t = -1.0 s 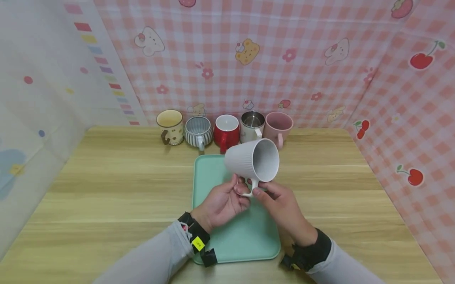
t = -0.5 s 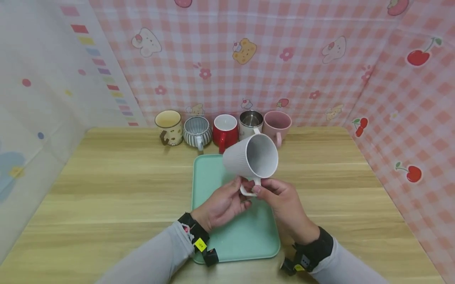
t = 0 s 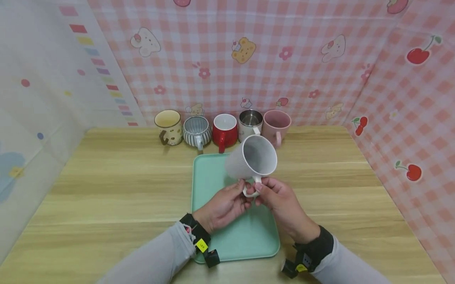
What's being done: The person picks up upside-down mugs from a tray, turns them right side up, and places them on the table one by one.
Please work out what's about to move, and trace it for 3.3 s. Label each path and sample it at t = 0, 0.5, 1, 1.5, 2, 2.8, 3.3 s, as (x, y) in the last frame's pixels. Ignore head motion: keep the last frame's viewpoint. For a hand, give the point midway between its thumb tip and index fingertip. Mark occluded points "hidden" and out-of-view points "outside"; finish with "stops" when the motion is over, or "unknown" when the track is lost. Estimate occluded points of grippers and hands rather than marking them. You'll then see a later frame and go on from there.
white ribbed mug: (252, 159) (252, 161) (258, 156) (284, 136) (312, 120) (306, 127) (303, 129)
left hand: (246, 181) (250, 182) (243, 187) (224, 181) (213, 179) stops
right hand: (252, 184) (253, 184) (259, 179) (284, 159) (307, 140) (302, 139) (301, 140)

